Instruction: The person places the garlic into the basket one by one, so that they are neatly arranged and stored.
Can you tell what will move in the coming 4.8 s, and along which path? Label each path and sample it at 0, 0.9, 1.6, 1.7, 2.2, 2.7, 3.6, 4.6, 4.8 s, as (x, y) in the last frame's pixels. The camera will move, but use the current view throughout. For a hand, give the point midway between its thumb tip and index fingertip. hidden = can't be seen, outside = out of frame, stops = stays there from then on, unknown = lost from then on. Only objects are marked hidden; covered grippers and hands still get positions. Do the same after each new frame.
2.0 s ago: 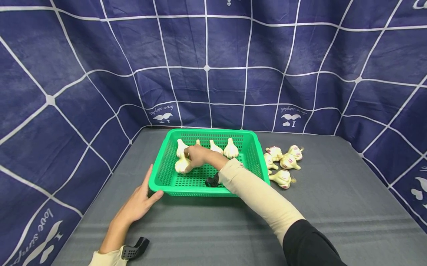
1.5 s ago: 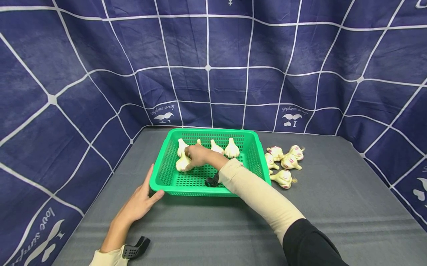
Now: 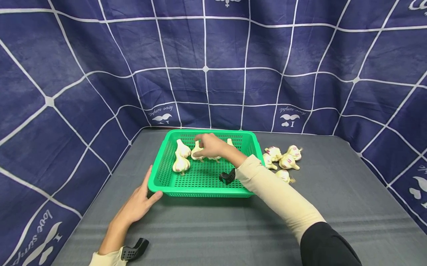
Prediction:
right hand: (190, 148) (231, 145) (250, 150) (251, 150) (261, 159) (277, 170) (280, 177) (282, 175) (284, 172)

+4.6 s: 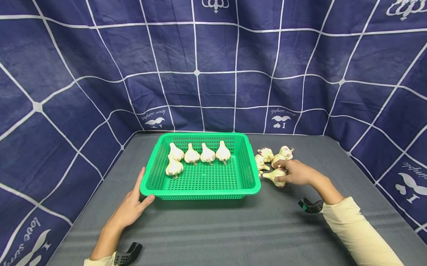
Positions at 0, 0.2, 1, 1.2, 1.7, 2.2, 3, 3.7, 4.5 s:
white garlic bulb: (278, 177) (279, 173) (275, 159) (272, 156) (263, 151) (251, 150) (229, 148) (210, 148) (197, 149)
right hand: (273, 175) (276, 172) (273, 158) (271, 155) (261, 151) (249, 151) (227, 149) (209, 149) (195, 152)

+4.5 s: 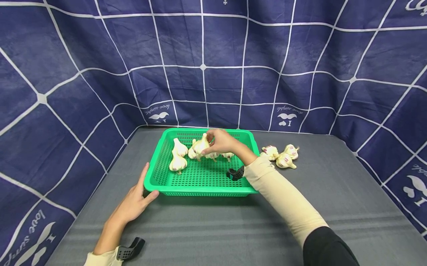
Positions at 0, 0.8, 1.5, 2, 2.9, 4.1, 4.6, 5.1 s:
white garlic bulb: (202, 146) (195, 159) (195, 162) stops
right hand: (200, 149) (194, 160) (194, 164) (192, 161) (200, 145) (234, 147) (247, 149) (265, 152)

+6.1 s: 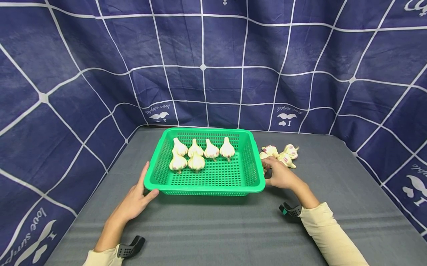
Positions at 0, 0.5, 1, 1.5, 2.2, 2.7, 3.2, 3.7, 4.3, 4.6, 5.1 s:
white garlic bulb with purple marks: (265, 172) (265, 173) (266, 173) (271, 177) (276, 168) (276, 160) (275, 160) (272, 157) (266, 154) (262, 152) (254, 148)
right hand: (257, 176) (257, 175) (258, 177) (270, 182) (272, 171) (272, 163) (271, 162) (269, 161) (262, 154) (257, 152) (249, 151)

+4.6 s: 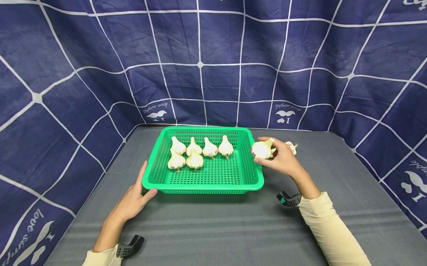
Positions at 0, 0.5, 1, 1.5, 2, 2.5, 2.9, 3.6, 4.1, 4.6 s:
white garlic bulb with purple marks: (261, 150) (253, 146) (246, 145) (239, 146) (238, 145) (234, 144) (222, 142) (212, 148) (210, 159) (210, 161)
right hand: (256, 150) (247, 149) (243, 148) (237, 149) (234, 149) (232, 147) (220, 146) (211, 151) (208, 161) (209, 164)

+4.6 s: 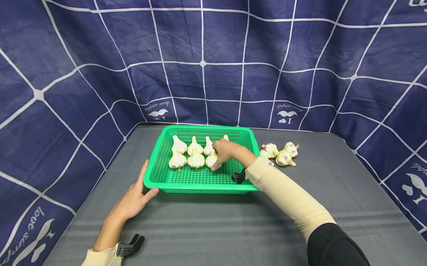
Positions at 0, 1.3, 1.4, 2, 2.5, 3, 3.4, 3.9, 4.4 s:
right hand: (211, 164) (208, 160) (208, 159) (208, 151) (218, 146) (233, 142) (245, 140) (258, 140) (262, 155)

